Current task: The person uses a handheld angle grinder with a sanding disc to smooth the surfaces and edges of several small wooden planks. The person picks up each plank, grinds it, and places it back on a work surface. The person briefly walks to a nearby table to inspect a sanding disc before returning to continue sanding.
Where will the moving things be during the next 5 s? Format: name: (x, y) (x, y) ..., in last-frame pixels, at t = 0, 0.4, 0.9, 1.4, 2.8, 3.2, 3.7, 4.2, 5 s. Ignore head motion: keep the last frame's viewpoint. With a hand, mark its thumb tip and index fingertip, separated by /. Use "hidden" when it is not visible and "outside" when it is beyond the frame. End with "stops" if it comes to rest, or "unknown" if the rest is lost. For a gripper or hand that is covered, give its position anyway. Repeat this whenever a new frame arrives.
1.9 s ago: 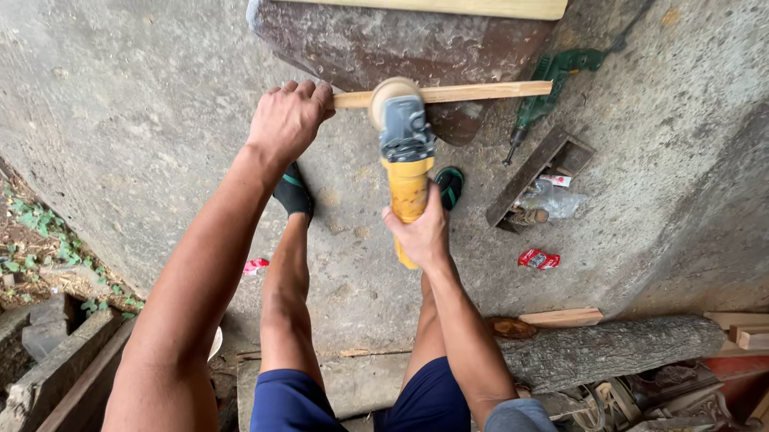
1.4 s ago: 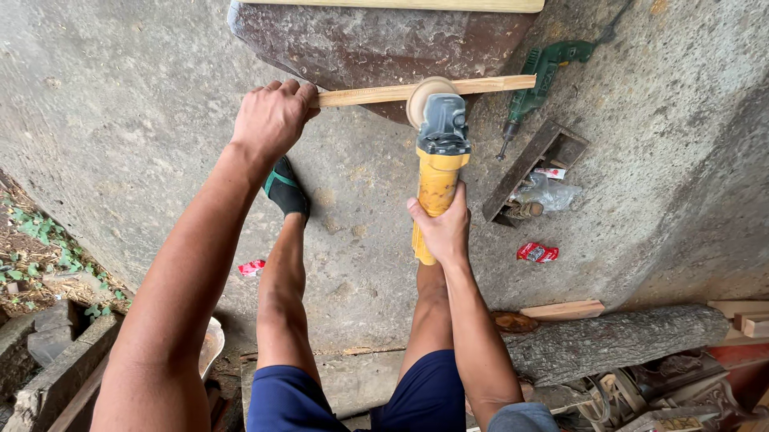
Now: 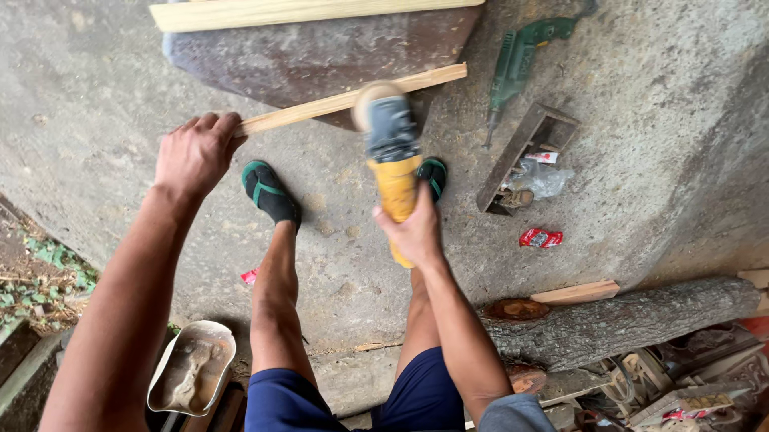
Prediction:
yellow angle grinder with sanding disc: (394, 172) (453, 155) (429, 154) (426, 156) (449, 160) (491, 155) (512, 191) (506, 190) (367, 169)
thin wooden plank with mitred ends: (334, 103) (327, 103) (323, 109) (322, 107) (337, 108) (339, 103) (347, 93) (331, 87) (321, 112)
left hand: (244, 135)/(235, 126) (236, 138)/(225, 128) (230, 144)/(220, 135) (231, 140)/(221, 129) (240, 138)/(234, 126) (238, 134)/(228, 116) (368, 76)/(353, 72) (287, 81)/(294, 100) (259, 146)/(253, 132)
right hand: (377, 209)/(401, 183) (422, 188)/(448, 170) (406, 191)/(433, 167) (404, 194)/(432, 164) (419, 193)/(441, 171) (460, 187)/(483, 169) (483, 217)/(500, 203) (473, 221)/(490, 202) (358, 204)/(382, 173)

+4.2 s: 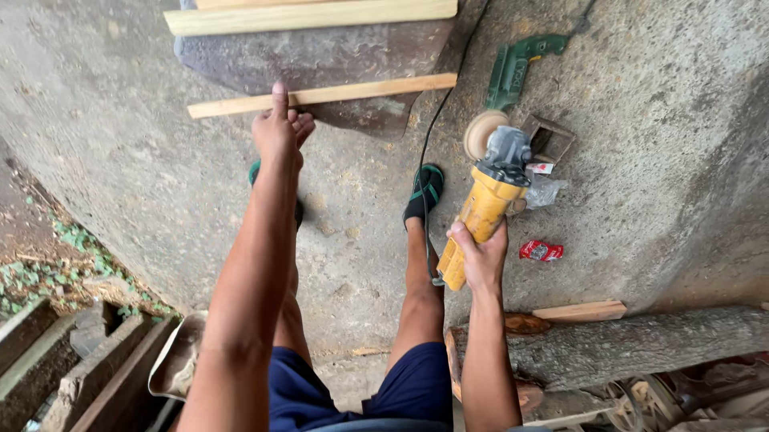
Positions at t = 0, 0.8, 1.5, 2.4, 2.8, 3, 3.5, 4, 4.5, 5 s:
yellow angle grinder with sanding disc: (490, 197) (352, 174) (360, 175) (424, 158) (393, 164) (430, 156) (441, 154) (345, 188) (391, 172) (460, 156)
thin wooden plank with mitred ends: (322, 95) (311, 119) (313, 121) (314, 119) (312, 120) (316, 119) (317, 118) (320, 124) (324, 123) (333, 120)
left hand: (279, 89)/(287, 107) (251, 151)/(246, 138) (248, 152)/(243, 137) (243, 153)/(237, 138) (242, 152)/(235, 137) (241, 153)/(234, 139) (246, 151)/(240, 136) (259, 153)/(255, 140) stops
right hand: (457, 227)/(476, 209) (341, 208)/(367, 178) (355, 207)/(379, 180) (403, 189)/(431, 166) (383, 197)/(409, 172) (404, 188)/(433, 165) (415, 186)/(443, 164) (344, 221)/(367, 186) (378, 206)/(403, 181) (429, 186)/(455, 167)

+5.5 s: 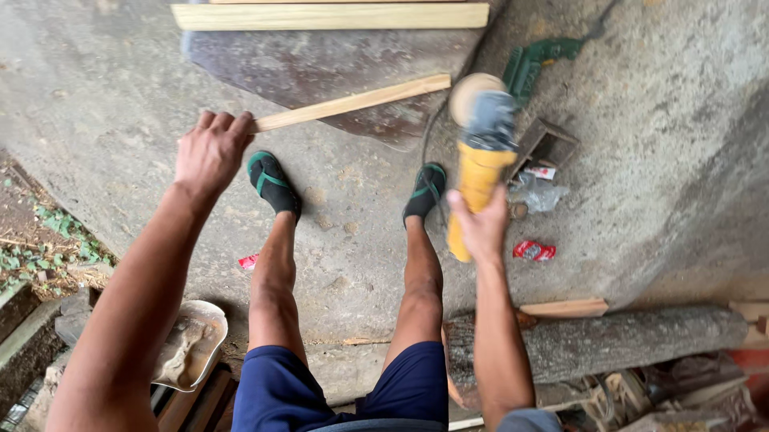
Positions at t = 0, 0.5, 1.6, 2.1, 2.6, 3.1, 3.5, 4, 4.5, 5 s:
yellow angle grinder with sanding disc: (483, 164) (460, 199) (361, 180) (430, 160) (419, 159) (408, 163) (438, 153) (458, 148) (346, 182) (510, 150)
thin wooden plank with mitred ends: (324, 109) (334, 107) (338, 111) (335, 113) (332, 110) (331, 111) (328, 111) (338, 108) stops
left hand: (250, 136)/(246, 116) (264, 150)/(264, 126) (247, 144)/(248, 138) (246, 146)/(245, 142) (252, 144)/(240, 142) (250, 142)/(235, 144) (246, 145)/(231, 147) (248, 142)/(242, 140) (248, 144)/(248, 139) (262, 138)/(248, 133)
right hand: (452, 190)/(476, 172) (435, 232)/(456, 209) (348, 214)/(373, 184) (406, 191)/(432, 168) (401, 193)/(426, 168) (396, 196)/(423, 168) (415, 187)/(442, 159) (431, 179)/(456, 158) (345, 219)/(370, 183) (481, 177)/(500, 159)

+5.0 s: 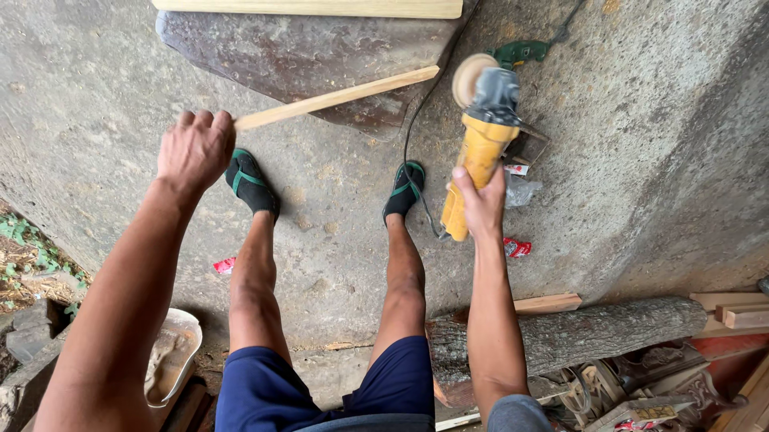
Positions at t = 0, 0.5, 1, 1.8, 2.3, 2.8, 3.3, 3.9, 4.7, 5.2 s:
yellow angle grinder with sanding disc: (484, 143) (486, 197) (479, 195) (333, 157) (390, 141) (412, 144) (400, 132) (408, 134) (411, 165) (341, 158)
thin wooden plank with mitred ends: (312, 104) (349, 73) (309, 88) (338, 79) (339, 79) (338, 80) (329, 77) (319, 81) (321, 94) (324, 94)
left hand: (233, 132)/(219, 127) (342, 85)/(328, 84) (279, 81)/(278, 100) (248, 108)/(254, 83) (246, 108)/(252, 82) (236, 114)/(245, 90) (227, 110)/(236, 90) (222, 110)/(229, 89) (246, 130)/(241, 124) (245, 124)/(240, 122)
right hand: (457, 169)/(474, 152) (463, 219)/(472, 203) (453, 222)/(466, 203) (320, 192)/(350, 158) (367, 175)/(393, 153) (390, 174)/(418, 151) (386, 166)/(410, 146) (392, 168)/(416, 148) (391, 198)/(417, 172) (333, 193)/(359, 160)

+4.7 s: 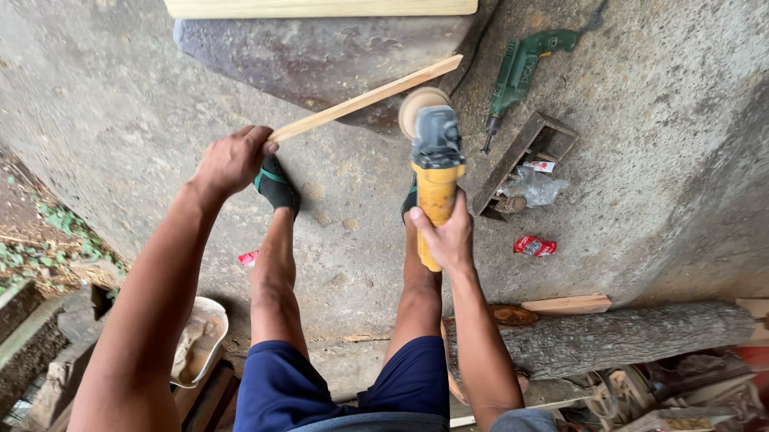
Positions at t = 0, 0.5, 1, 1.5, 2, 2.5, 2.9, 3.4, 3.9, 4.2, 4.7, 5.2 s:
yellow angle grinder with sanding disc: (436, 179) (365, 171) (400, 164) (450, 147) (336, 174) (475, 140) (511, 188) (511, 192) (421, 164) (378, 144) (431, 146) (380, 150)
thin wooden plank with mitred ends: (347, 107) (354, 107) (345, 108) (340, 107) (344, 106) (347, 101) (325, 99) (311, 82) (334, 80) (342, 80) (339, 81) (329, 79)
left hand: (274, 143)/(270, 136) (273, 137)/(269, 134) (270, 139)/(266, 134) (270, 140)/(263, 137) (268, 139)/(266, 133) (273, 135)/(265, 128) (368, 82)/(368, 65) (264, 65)/(262, 81) (274, 88)/(284, 68) (280, 92)/(290, 70) (278, 89)/(289, 70) (268, 90)/(281, 69)
right hand: (415, 212)/(442, 185) (356, 207)/(383, 173) (382, 197)/(406, 175) (423, 178)/(450, 158) (333, 209)/(358, 176) (448, 166)/(473, 150) (483, 207)/(499, 194) (485, 211)/(495, 199) (399, 195)/(428, 169) (359, 178)/(390, 151) (402, 172)/(432, 155) (366, 181)/(393, 156)

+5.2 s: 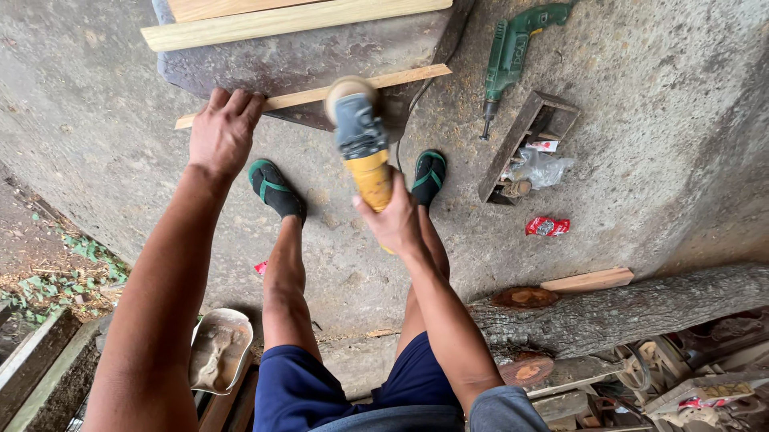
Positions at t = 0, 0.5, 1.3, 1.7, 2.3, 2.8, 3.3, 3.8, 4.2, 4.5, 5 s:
yellow angle grinder with sanding disc: (367, 164) (370, 160) (436, 146) (439, 147) (384, 157) (507, 187) (465, 191) (398, 224) (374, 149) (374, 130) (394, 128)
thin wooden plank with mitred ends: (314, 95) (308, 98) (304, 96) (307, 94) (314, 92) (293, 85) stops
left hand: (249, 117)/(259, 95) (245, 115)/(258, 98) (240, 115)/(251, 102) (248, 115)/(256, 100) (251, 113)/(262, 96) (339, 147)/(324, 104) (444, 310)/(417, 262) (436, 300)/(429, 255) (336, 295)/(320, 276) (294, 313)/(279, 297) (242, 319)/(223, 300)
right hand: (355, 198)/(381, 169) (358, 194)/(382, 168) (411, 176)/(437, 158) (413, 178)/(438, 159) (369, 190)/(394, 165) (480, 212)/(489, 194) (439, 222)/(453, 193) (391, 268)/(385, 218) (379, 168)/(371, 129) (374, 148)/(364, 105) (396, 164)/(403, 108)

